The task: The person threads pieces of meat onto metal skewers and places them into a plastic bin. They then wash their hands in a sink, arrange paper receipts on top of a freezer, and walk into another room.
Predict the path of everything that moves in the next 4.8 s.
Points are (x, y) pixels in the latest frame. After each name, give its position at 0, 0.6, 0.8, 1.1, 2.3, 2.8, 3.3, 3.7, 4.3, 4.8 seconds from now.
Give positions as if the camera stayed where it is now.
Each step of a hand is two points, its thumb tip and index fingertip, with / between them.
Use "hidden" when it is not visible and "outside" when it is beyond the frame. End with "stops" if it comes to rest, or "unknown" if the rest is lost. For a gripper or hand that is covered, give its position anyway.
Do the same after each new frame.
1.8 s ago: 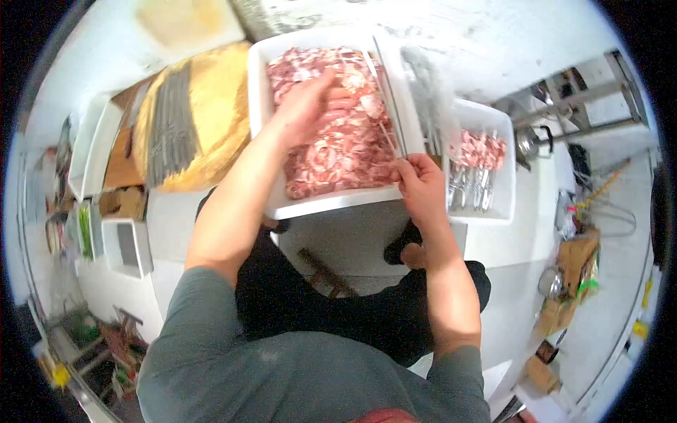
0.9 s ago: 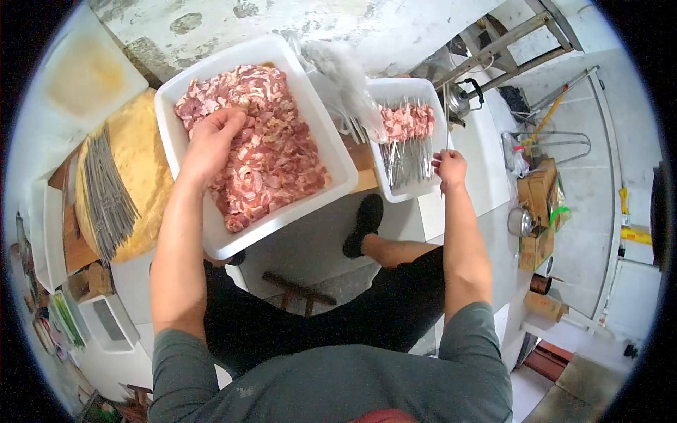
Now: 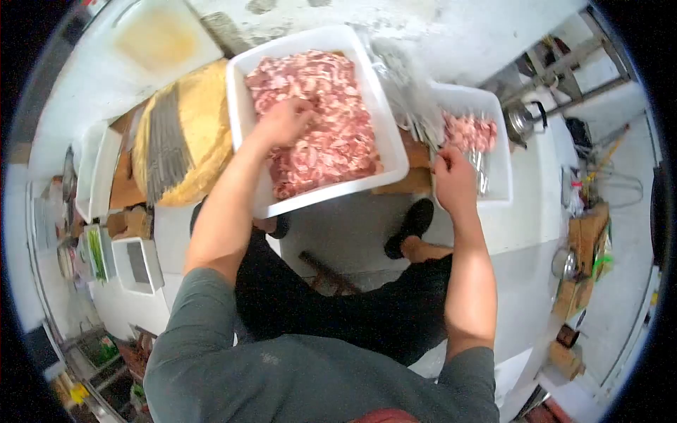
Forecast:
pair of bare metal skewers: (428, 132) (169, 98) (165, 106) (160, 145) hidden hidden hidden hidden hidden hidden
left hand: (316, 117)/(314, 115) (344, 141)/(353, 129) (322, 140)/(331, 125) (305, 150)/(314, 140) (321, 103)/(310, 87) unknown
right hand: (439, 157)/(440, 154) (222, 106)/(225, 99) (197, 119)/(199, 109) (186, 132)/(192, 117) (415, 238)/(419, 231) (290, 165)/(307, 153) (85, 231)/(89, 221) (71, 270)/(70, 259) (70, 299)/(66, 295) (67, 317)/(66, 313)

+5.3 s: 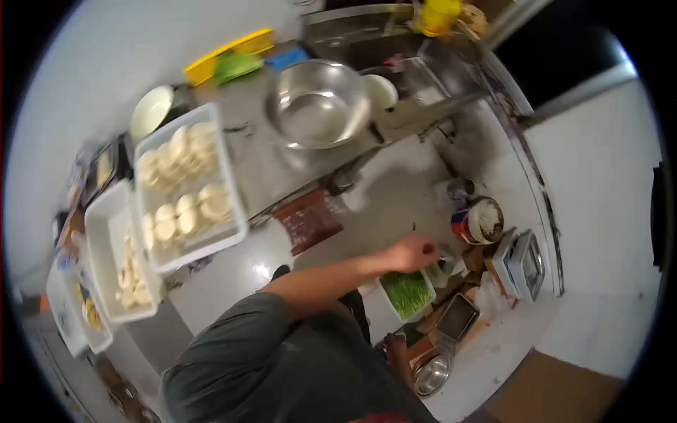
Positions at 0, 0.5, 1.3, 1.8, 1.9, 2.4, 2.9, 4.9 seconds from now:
metal faucet handle: hidden (450, 26) (428, 4) (407, 8) (403, 10) (405, 13) (403, 14) (397, 29)
left hand: (437, 258)/(433, 255) (472, 128)/(468, 131) (408, 37)/(413, 39) (398, 36)/(402, 36) (399, 36)/(404, 35) (393, 40)/(396, 39) (399, 26)/(403, 30) (427, 64)/(419, 65)
right hand: (389, 334)/(386, 340) (460, 286)/(460, 292) (417, 20)/(413, 19) (401, 15)/(395, 14) (396, 14)/(389, 13) (399, 23)/(400, 23) (398, 24)/(399, 23) (457, 60)/(455, 60)

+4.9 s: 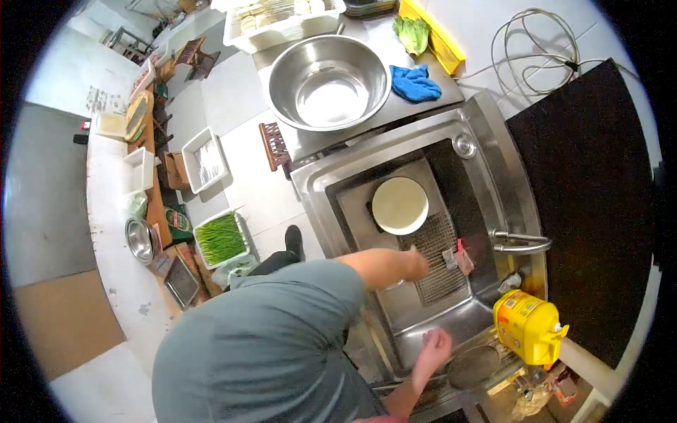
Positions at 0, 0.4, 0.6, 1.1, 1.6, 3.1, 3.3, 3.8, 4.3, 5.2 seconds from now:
left hand: (435, 285)/(437, 276) (410, 272)/(421, 272) (424, 287)/(436, 281) (262, 156)/(278, 147) (163, 48)/(168, 47) outside outside outside outside outside
right hand: (435, 335)/(437, 333) (376, 333)/(385, 333) (333, 328)/(342, 328) (254, 87)/(262, 79) (151, 44)/(155, 39) outside outside outside outside outside

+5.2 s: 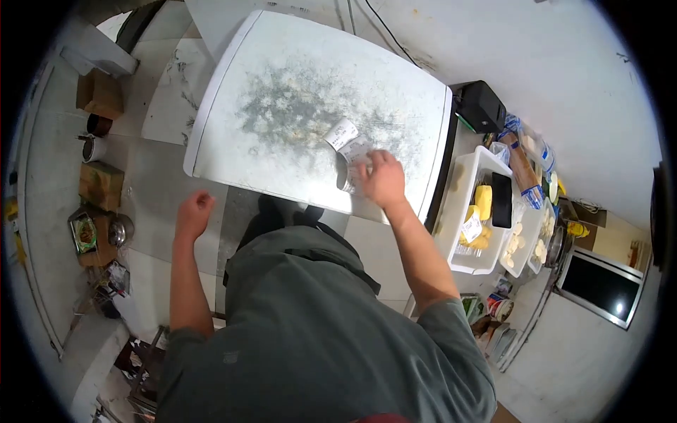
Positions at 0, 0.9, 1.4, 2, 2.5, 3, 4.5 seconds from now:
long paper receipt strip: (349, 151) (363, 135) stops
left hand: (211, 200)/(206, 196) (216, 240)/(208, 239) (211, 241)/(210, 243) (212, 233)/(211, 236) (217, 248)/(218, 252) (216, 238)/(216, 241) (219, 233)/(218, 236)
right hand: (361, 162)/(369, 157) (382, 107)/(382, 104) (396, 125)/(398, 118) (386, 159)/(394, 143) (374, 155)/(376, 137) (399, 166)/(401, 156) (368, 197)/(370, 179)

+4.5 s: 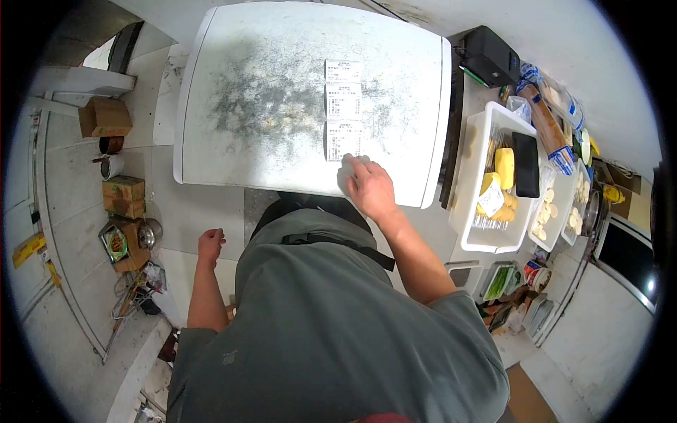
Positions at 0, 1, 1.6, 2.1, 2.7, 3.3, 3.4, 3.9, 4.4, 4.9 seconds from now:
right hand: (352, 178)/(351, 158) (349, 170)/(351, 153) (348, 169)/(352, 151) (347, 169)/(352, 152) (357, 141)/(360, 123) (355, 129)/(352, 101) stops

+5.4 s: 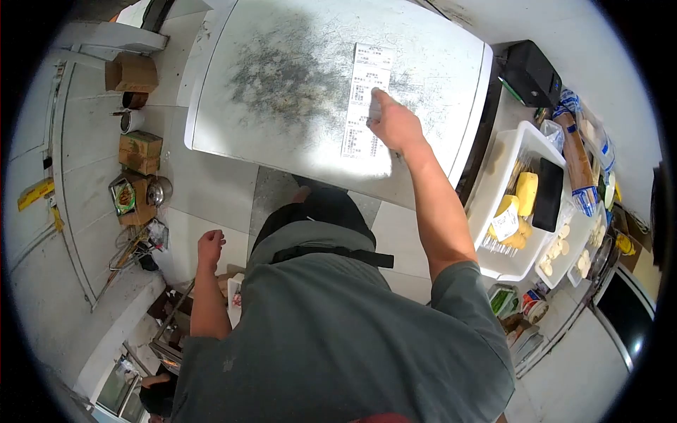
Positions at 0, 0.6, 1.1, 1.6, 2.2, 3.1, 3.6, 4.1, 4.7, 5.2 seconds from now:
left hand: (220, 231)/(222, 233) (200, 228)/(203, 229) (170, 212)/(174, 213) (147, 197)/(150, 200) (141, 185)/(144, 187) (144, 166)/(147, 169) (145, 164)/(147, 168) (148, 158)/(149, 160) (139, 168)/(141, 171) (126, 185)/(130, 188)
right hand: (376, 122)/(378, 93) (353, 170)/(366, 149) (260, 181)/(264, 166) (262, 94)/(266, 80) (360, 84)/(382, 52) (377, 67)/(405, 44) (414, 107)/(433, 96) (385, 150)/(403, 140) (281, 115)/(292, 96) (154, 108)/(157, 92)

